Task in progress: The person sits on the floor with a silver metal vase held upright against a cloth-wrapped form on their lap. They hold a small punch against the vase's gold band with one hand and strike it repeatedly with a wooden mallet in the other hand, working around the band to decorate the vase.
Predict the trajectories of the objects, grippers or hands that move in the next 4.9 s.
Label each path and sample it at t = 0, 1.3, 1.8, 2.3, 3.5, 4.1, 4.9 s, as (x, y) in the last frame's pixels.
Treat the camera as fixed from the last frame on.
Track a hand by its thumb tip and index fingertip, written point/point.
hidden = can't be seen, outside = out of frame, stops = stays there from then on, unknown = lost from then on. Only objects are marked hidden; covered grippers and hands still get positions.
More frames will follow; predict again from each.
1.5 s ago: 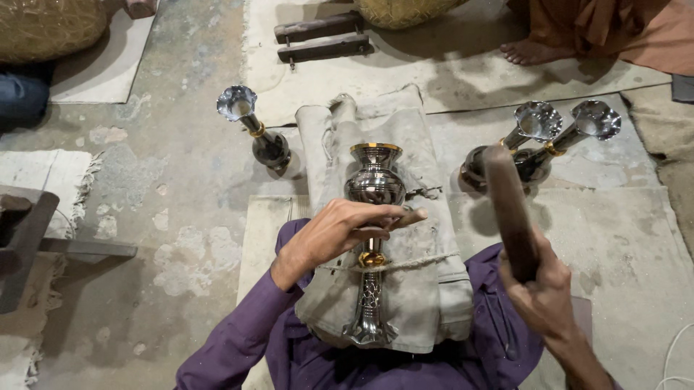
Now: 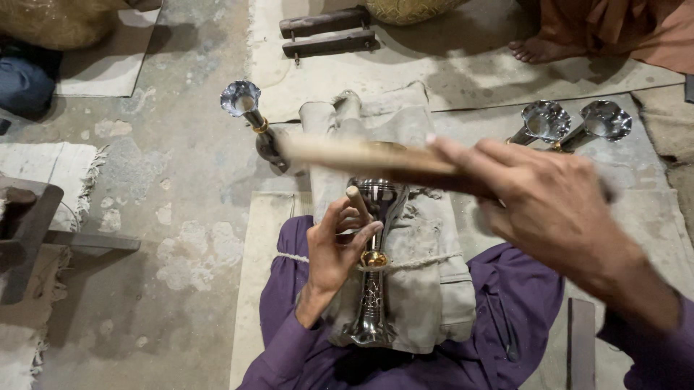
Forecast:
small wooden-handled punch: (359, 205) (413, 216) (417, 238) (338, 250) (400, 207) (409, 221) (406, 215)
long wooden mallet stick: (434, 170) (482, 224) (516, 284) (386, 327) (503, 201) (532, 200) (504, 203)
left hand: (377, 225)/(359, 199) (390, 240)/(411, 202) (393, 251)/(421, 226) (359, 269)/(334, 231) (387, 229)/(398, 195) (392, 238)/(410, 207) (388, 236)/(401, 205)
right hand: (479, 189)/(443, 143) (512, 257)/(516, 217) (495, 286)/(508, 267) (417, 353)/(414, 320) (490, 270)/(506, 239) (546, 237)/(553, 195) (544, 223)/(543, 177)

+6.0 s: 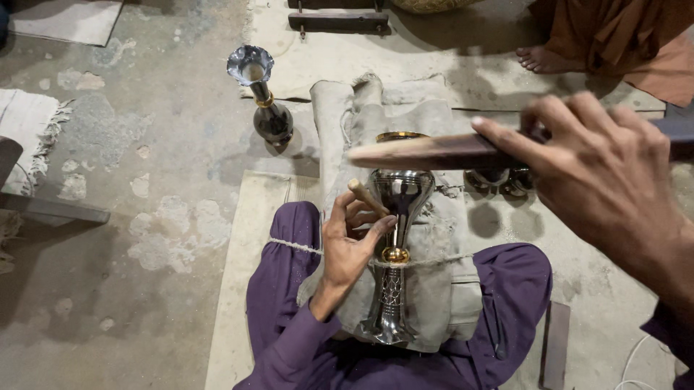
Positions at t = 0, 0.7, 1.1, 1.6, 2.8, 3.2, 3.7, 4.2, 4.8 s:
small wooden-handled punch: (370, 200) (374, 196) (400, 197) (417, 205) (438, 214) (437, 221) (433, 217) (398, 201) (386, 206)
long wooden mallet stick: (510, 147) (448, 136) (518, 167) (517, 191) (469, 214) (525, 234) (540, 223) (490, 200) (518, 192)
left hand: (387, 217)/(367, 192) (391, 218)/(373, 187) (394, 224)/(397, 186) (397, 229)/(415, 189) (408, 233)/(438, 199) (404, 236)/(442, 207) (397, 232)/(433, 201) (395, 222)/(399, 184) (394, 223)/(383, 191)
right hand: (533, 159)/(492, 125) (489, 166)/(471, 115) (535, 183)/(515, 141) (540, 216)/(540, 179) (500, 260)/(504, 216) (513, 252)/(528, 230) (510, 256)/(524, 231) (525, 241)/(528, 197) (529, 197)/(505, 168)

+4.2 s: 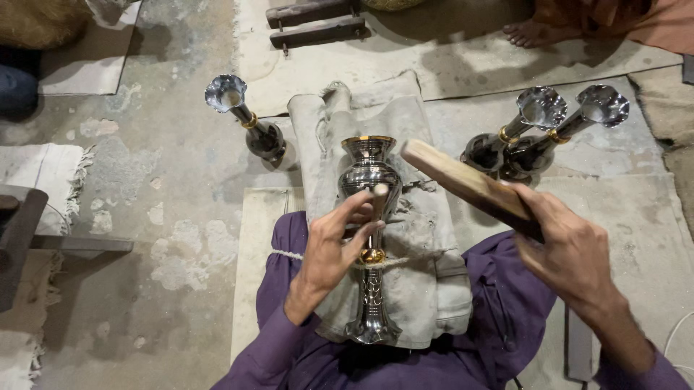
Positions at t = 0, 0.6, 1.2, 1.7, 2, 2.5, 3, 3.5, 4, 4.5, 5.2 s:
small wooden-handled punch: (378, 204) (368, 210) (392, 200) (413, 207) (414, 213) (420, 224) (417, 209) (306, 215) (326, 249) (329, 225) (320, 180)
long wooden mallet stick: (477, 191) (493, 181) (494, 163) (519, 192) (473, 228) (510, 236) (487, 245) (433, 256) (349, 333) (399, 257) (470, 151)
silver vase with gold bands: (372, 239) (372, 239) (372, 239) (372, 239) (372, 239) (372, 239) (372, 239) (372, 239) (371, 231) (376, 248) (373, 253)
thin white rope: (395, 261) (395, 261) (395, 261) (395, 261) (395, 261) (395, 261) (395, 261) (395, 261) (389, 257) (387, 238) (389, 177)
left hand: (378, 224)/(375, 187) (378, 225)/(363, 196) (383, 226)/(385, 186) (386, 230)/(409, 191) (393, 234)/(416, 197) (391, 236)/(420, 210) (386, 220)/(415, 206) (317, 242)/(308, 213) (343, 260)/(339, 241) (343, 228)/(341, 219) (343, 177)/(340, 169)
right hand: (518, 229)/(513, 184) (506, 185)/(476, 159) (515, 201)/(505, 161) (508, 248)/(513, 207) (495, 268)/(502, 226) (487, 274)/(503, 250) (489, 281)/(501, 255) (439, 300)/(437, 268) (408, 335)/(387, 302) (403, 340)/(384, 325) (443, 189)/(463, 140)

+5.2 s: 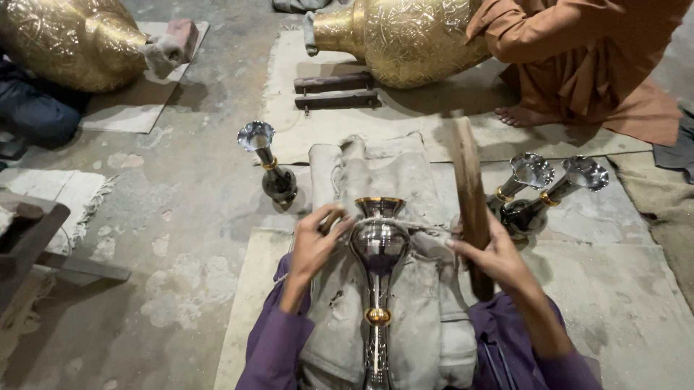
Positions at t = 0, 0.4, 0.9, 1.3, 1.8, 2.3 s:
small wooden-handled punch: (329, 222) (307, 202) (372, 169) (401, 174) (423, 190) (425, 189)
long wooden mallet stick: (472, 206) (460, 227) (517, 228) (497, 215) (499, 210) (520, 212)
left hand: (351, 220)/(348, 213) (306, 198)/(312, 189) (386, 197)/(375, 154) (401, 195)/(401, 153) (410, 208)/(426, 183) (408, 207)/(423, 177)
right hand: (446, 240)/(465, 196) (447, 271)/(451, 231) (445, 285)/(453, 274) (490, 271)/(507, 232) (500, 260)/(518, 219) (528, 247)/(545, 201)

